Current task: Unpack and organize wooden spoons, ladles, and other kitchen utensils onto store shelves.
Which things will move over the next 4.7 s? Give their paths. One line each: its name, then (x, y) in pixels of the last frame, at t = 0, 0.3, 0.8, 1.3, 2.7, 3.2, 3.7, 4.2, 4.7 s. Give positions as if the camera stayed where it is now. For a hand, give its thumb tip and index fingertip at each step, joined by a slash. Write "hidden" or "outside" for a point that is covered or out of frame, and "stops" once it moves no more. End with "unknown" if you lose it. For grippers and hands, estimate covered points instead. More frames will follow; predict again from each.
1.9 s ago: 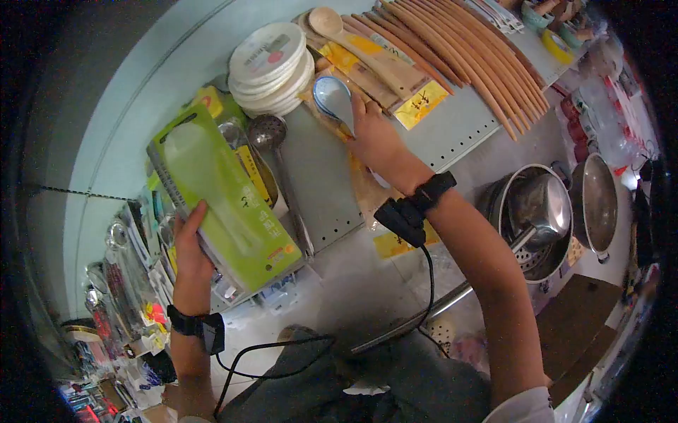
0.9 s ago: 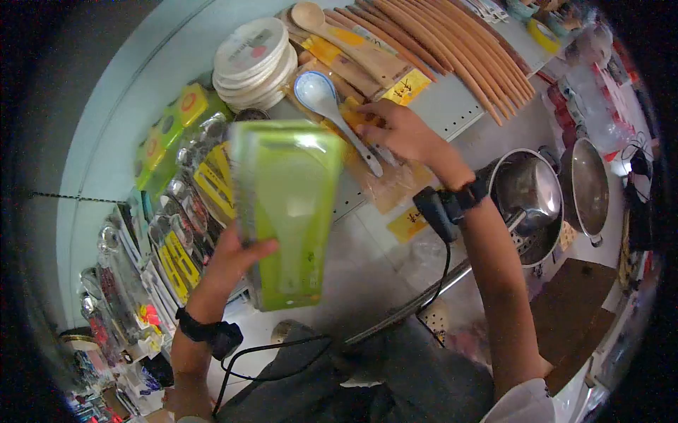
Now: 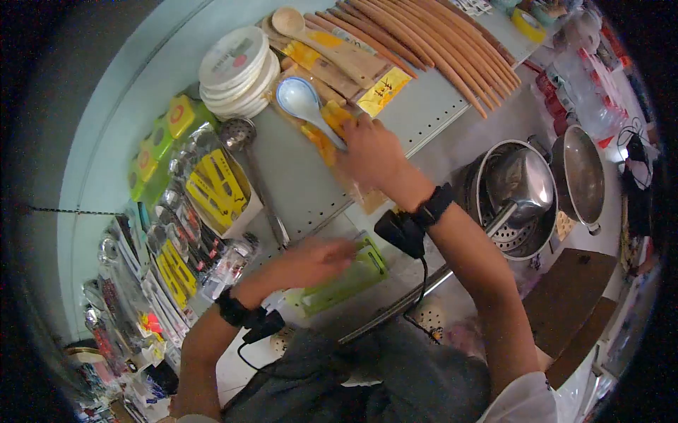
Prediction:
green packaged rice paddles: (341, 279) (341, 279) (341, 279) (341, 279) (341, 279) (323, 288) (330, 284) (333, 295) (311, 303)
white ceramic ladle with blue rim: (316, 118) (320, 105) (351, 96) (295, 133) (284, 142) (280, 130) stops
metal slotted ladle: (256, 174) (256, 174) (256, 174) (256, 174) (269, 166) (256, 148) stops
left hand: (346, 264)/(351, 243) (329, 162)/(320, 131) (304, 119)/(287, 94) (278, 150)/(277, 120) (290, 206)/(297, 197) (295, 248)/(299, 229) (300, 247)/(305, 230) (293, 250)/(299, 234) (281, 269)/(283, 241)
right hand: (345, 148)/(353, 128) (352, 128)/(358, 116) (382, 125)/(392, 124) (313, 155)/(326, 148) (318, 188)/(316, 174) (346, 272)/(335, 263) (362, 267)/(338, 245) (354, 266)/(343, 250) (347, 276)/(336, 270)

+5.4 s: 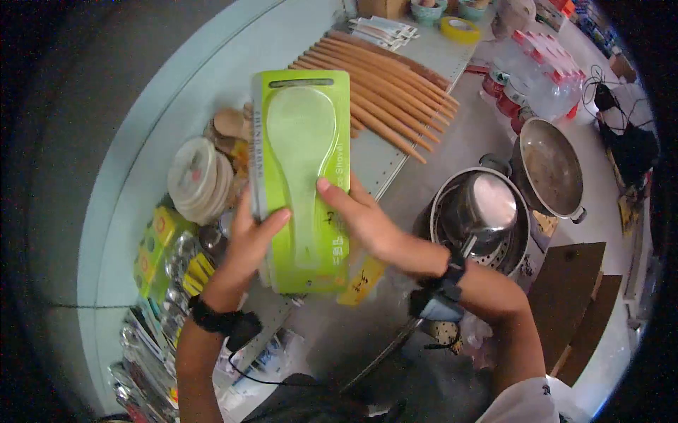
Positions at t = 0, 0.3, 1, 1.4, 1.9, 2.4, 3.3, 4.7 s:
green packaged rice paddles: (303, 182) (411, 71) (436, 53) (442, 52) (440, 54) (429, 49) (432, 45) (433, 51)
left hand: (284, 206)/(273, 172) (341, 123)/(332, 106) (337, 221)/(344, 180) (338, 214)/(342, 179) (339, 199)/(341, 181) (339, 201)/(340, 188) (341, 197)/(341, 184) (335, 206)/(337, 188)
right hand: (318, 177)/(322, 158) (424, 65)/(423, 73) (448, 45)/(452, 48) (453, 47)/(459, 44) (446, 49)/(456, 50) (434, 47)/(443, 45) (428, 52)/(425, 58) (438, 42)/(434, 40)

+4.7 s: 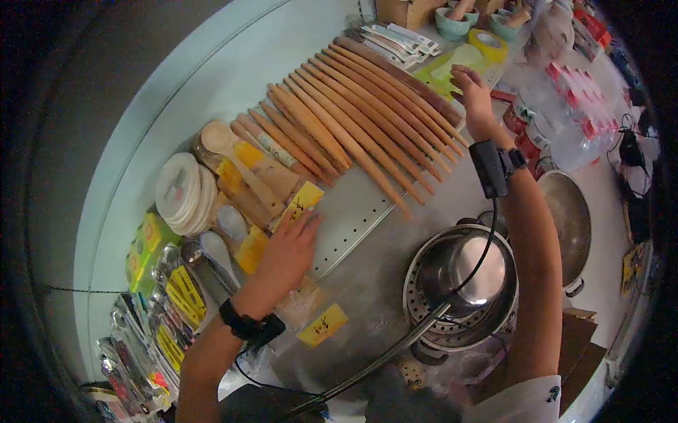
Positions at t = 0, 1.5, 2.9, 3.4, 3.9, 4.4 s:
left hand: (306, 251)/(310, 232) (278, 261)/(272, 244) (185, 201)/(175, 169) (193, 197)/(198, 170) (187, 201)/(187, 178) (156, 200)/(161, 198)
right hand: (455, 69)/(452, 65) (288, 214)/(294, 181) (289, 231)/(310, 204) (317, 246)/(331, 218) (322, 242)/(334, 218) (329, 239)/(339, 216)

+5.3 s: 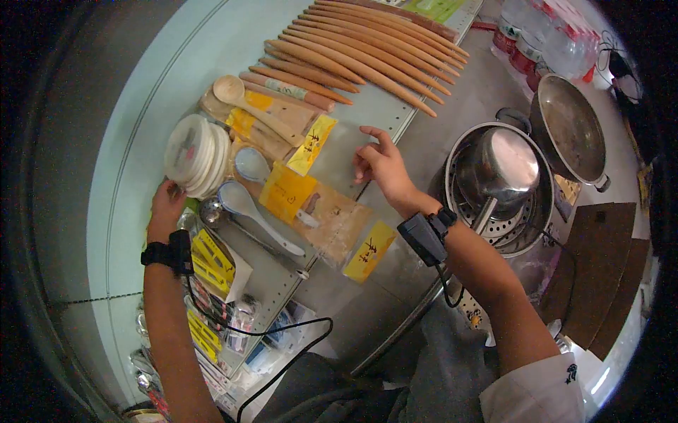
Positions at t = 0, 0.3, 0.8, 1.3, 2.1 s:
left hand: (182, 191)/(178, 181) (184, 145)/(165, 133) (199, 130)/(204, 125) (169, 152)/(150, 145) (237, 197)/(228, 170)

